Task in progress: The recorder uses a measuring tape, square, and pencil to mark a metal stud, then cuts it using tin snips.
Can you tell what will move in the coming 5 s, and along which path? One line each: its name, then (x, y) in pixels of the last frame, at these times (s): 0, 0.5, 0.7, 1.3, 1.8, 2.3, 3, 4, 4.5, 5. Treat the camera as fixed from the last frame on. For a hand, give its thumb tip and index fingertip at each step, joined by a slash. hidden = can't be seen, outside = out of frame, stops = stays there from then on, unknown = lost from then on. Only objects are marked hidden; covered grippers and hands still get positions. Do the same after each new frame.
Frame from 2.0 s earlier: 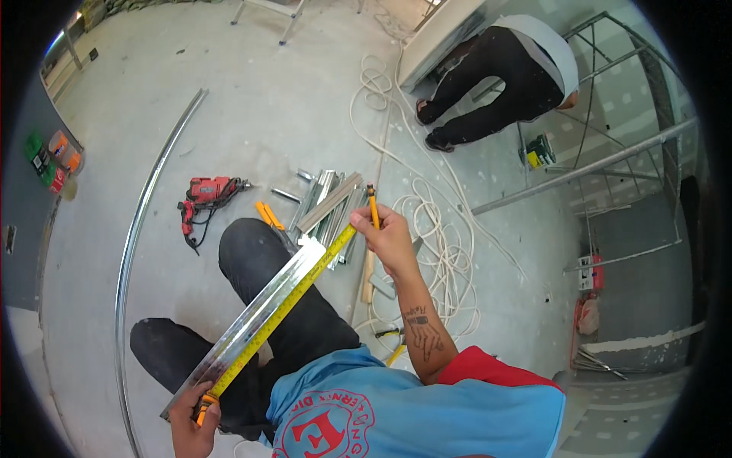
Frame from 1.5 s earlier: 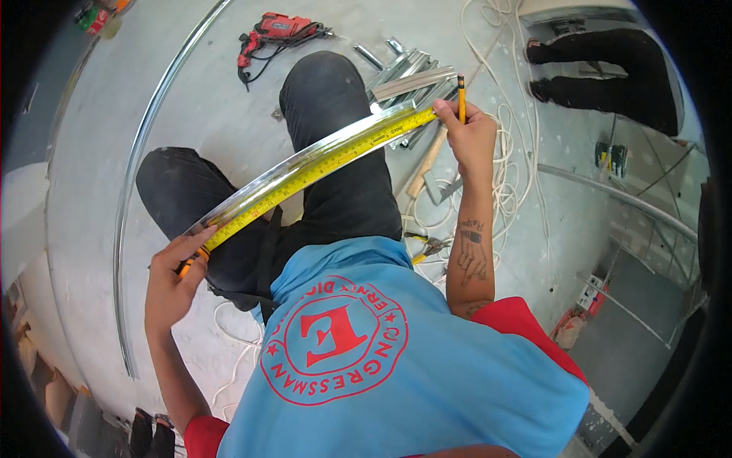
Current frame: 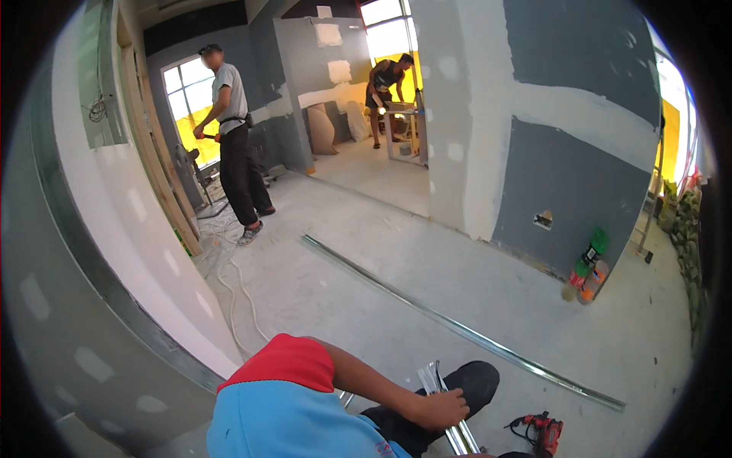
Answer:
short silver metal stud: (455, 426) (448, 418) (448, 418) (448, 418) outside outside (458, 457) (457, 457) (458, 452) (460, 449)
orange and black tape measure: hidden (415, 448) (396, 448) (435, 402) (454, 403) (451, 405) (450, 420) (450, 433) (458, 429) (460, 432)
left hand: (442, 425)/(451, 415) (402, 456)/(409, 445) (390, 455)/(400, 454) (437, 416)/(458, 417) (457, 412)/(474, 417) (452, 413)/(466, 421) (443, 425)/(467, 427) (438, 434)/(461, 429) stops

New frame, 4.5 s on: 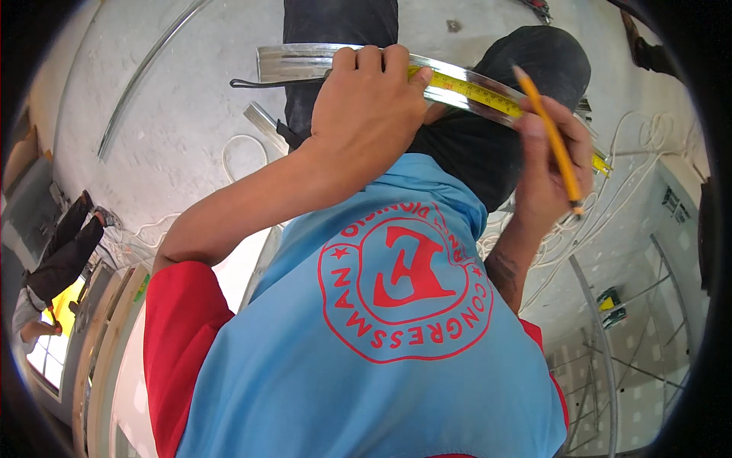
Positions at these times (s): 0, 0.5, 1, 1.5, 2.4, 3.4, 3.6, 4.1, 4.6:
short silver metal stud: (444, 78) (442, 74) (439, 73) (439, 73) (445, 80) (460, 90) (460, 90) (497, 63) (533, 82)
orange and black tape measure: (414, 73) (425, 77) (423, 77) (423, 78) (419, 79) (479, 179) (487, 196) (477, 186) (477, 186)
orange pencil: (549, 137) (503, 120) (499, 119) (499, 119) (512, 116) hidden hidden (554, 269) (543, 173)
steel try square: (533, 212) (533, 212) (533, 212) (533, 212) (533, 212) (533, 212) (525, 213) (594, 265) (563, 67)
left hand: (400, 102)/(421, 68) (403, 101)/(423, 68) (404, 98)/(421, 69) (403, 100)/(419, 72) (404, 106)/(426, 71) (468, 221)/(519, 197) (459, 207)/(510, 184) (434, 64)/(468, 21) (461, 176)/(529, 111)
right hand: (535, 116)/(543, 101) (476, 92)/(473, 81) (467, 92)/(467, 81) (469, 94)/(468, 81) (494, 91)/(487, 83) (520, 210)/(512, 211) (503, 197)/(492, 194) (566, 249)/(559, 245) (503, 135)/(504, 148)

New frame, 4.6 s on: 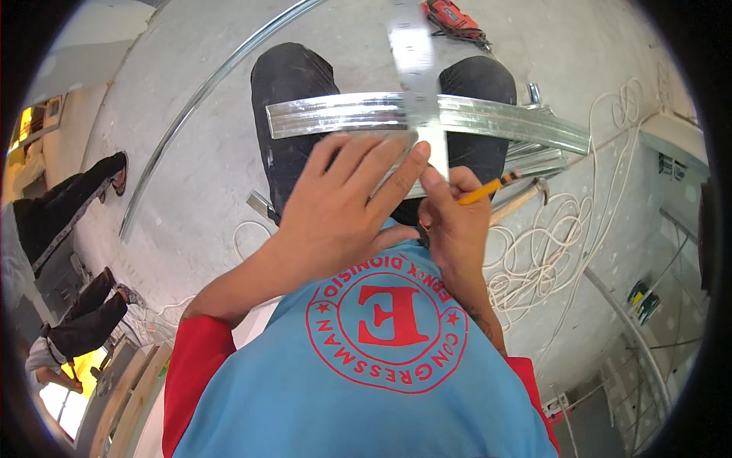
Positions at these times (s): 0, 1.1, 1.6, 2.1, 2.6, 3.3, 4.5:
orange pencil: (483, 191) (476, 142) (477, 145) (478, 143) (491, 140) (476, 134) (459, 146)
steel try square: (419, 92) (407, 68) (416, 70) (416, 67) (414, 64) (410, 62) (406, 67)
left hand: (400, 218)/(425, 141) (384, 158)/(410, 117) (391, 153)/(421, 104) stops
right hand: (433, 171)/(441, 183) (463, 132)/(463, 102) (463, 131)/(465, 102) (466, 133)/(466, 100) (466, 130)/(468, 100) (455, 112)/(455, 95) (438, 121)/(437, 106)

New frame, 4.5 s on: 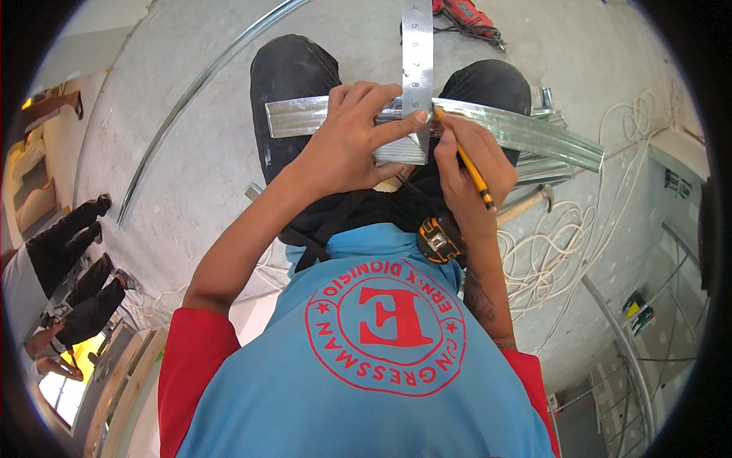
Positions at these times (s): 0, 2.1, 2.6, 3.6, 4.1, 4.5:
short silver metal stud: (448, 116) (445, 98) (458, 83) hidden (642, 49) (637, 51)
steel try square: (417, 87) (527, 256) stops
yellow-handled tin snips: hidden (450, 277) (459, 276) (575, 165) (544, 129) (540, 131)
left hand: (394, 161)/(431, 117) (378, 116)/(386, 71) (382, 109)/(386, 63) unknown
right hand: (446, 132)/(446, 117) (494, 249)/(500, 271) (462, 259)/(445, 253) (515, 193)/(551, 146) (479, 164)/(528, 108) (476, 168)/(524, 102)

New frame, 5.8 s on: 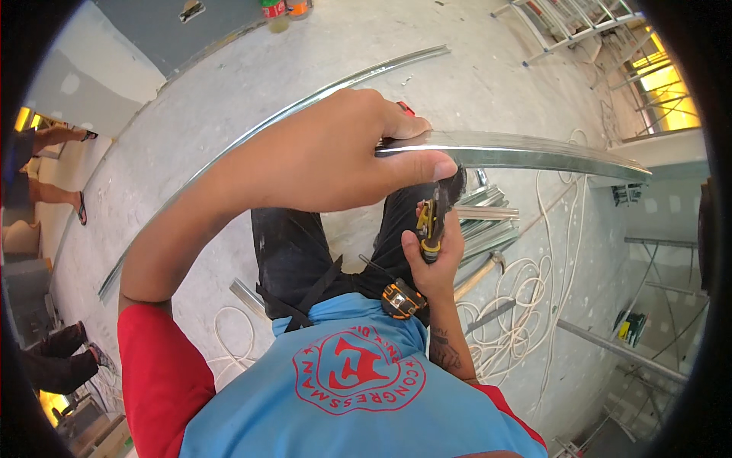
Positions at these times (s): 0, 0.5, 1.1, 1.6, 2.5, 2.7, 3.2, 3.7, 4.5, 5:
short silver metal stud: (457, 148) (449, 129) (445, 123) (467, 11) (257, 144) (208, 84) (337, 227) (337, 227) (337, 227) (352, 194)
yellow-handled tin snips: (436, 215) (433, 211) (435, 209) (499, 99) (370, 57) (403, 48) hidden hidden hidden (573, 214)
left hand: (437, 168)/(417, 147) (428, 155)/(405, 124) (419, 154)/(404, 108) (461, 105)/(450, 15) (295, 71)/(298, 113) (240, 80)/(227, 104) (313, 197)/(307, 144) (205, 243)/(209, 178) (39, 292)/(24, 220) (363, 202)/(358, 173)
right hand: (404, 229)/(423, 206) (403, 238)/(416, 234) (404, 234)/(420, 234) (493, 111)/(504, 117) (426, 44)/(422, 24) (457, 57)/(463, 22) (521, 57)/(513, 48) (513, 41)/(503, 37) (533, 58)/(514, 56) (544, 216)/(538, 167)

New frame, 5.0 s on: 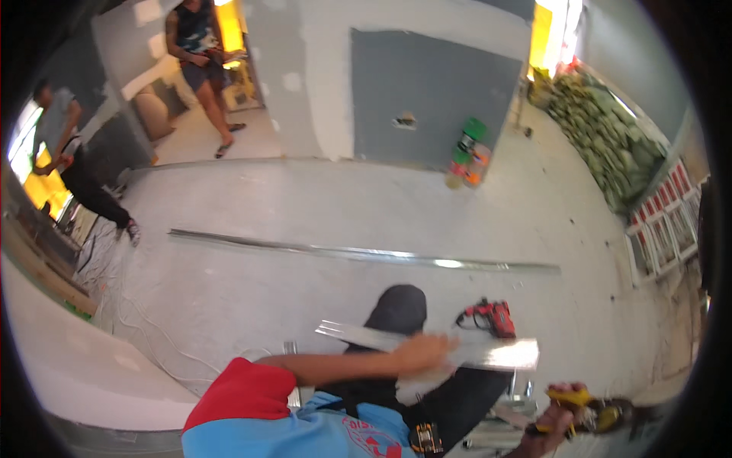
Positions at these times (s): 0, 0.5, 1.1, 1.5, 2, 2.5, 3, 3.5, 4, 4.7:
short silver metal stud: (440, 349) (500, 237) (508, 243) (514, 253) (514, 267) (515, 277) (517, 276) (509, 282) (512, 279) (518, 291)
yellow-handled tin snips: (583, 412) (516, 360) (492, 334) (484, 326) (485, 324) (487, 328) (486, 331) (486, 336) (490, 341) (492, 344)
left hand: (445, 359)/(454, 337) (495, 251)/(510, 213) (512, 251)/(489, 255) (504, 269)/(509, 237) (509, 276)/(494, 272) (516, 283)/(497, 286) (513, 294)/(500, 275) (493, 307)/(488, 301) (460, 281)/(494, 278) (463, 291)/(513, 270)
right hand: (564, 411)/(576, 380) (481, 372)/(495, 354) (461, 356)/(479, 337) (454, 345)/(476, 325) (456, 343)/(475, 325) (451, 350)/(480, 323) (450, 352)/(480, 323) (453, 355)/(470, 342) (454, 360)/(465, 360) (460, 350)/(475, 350)

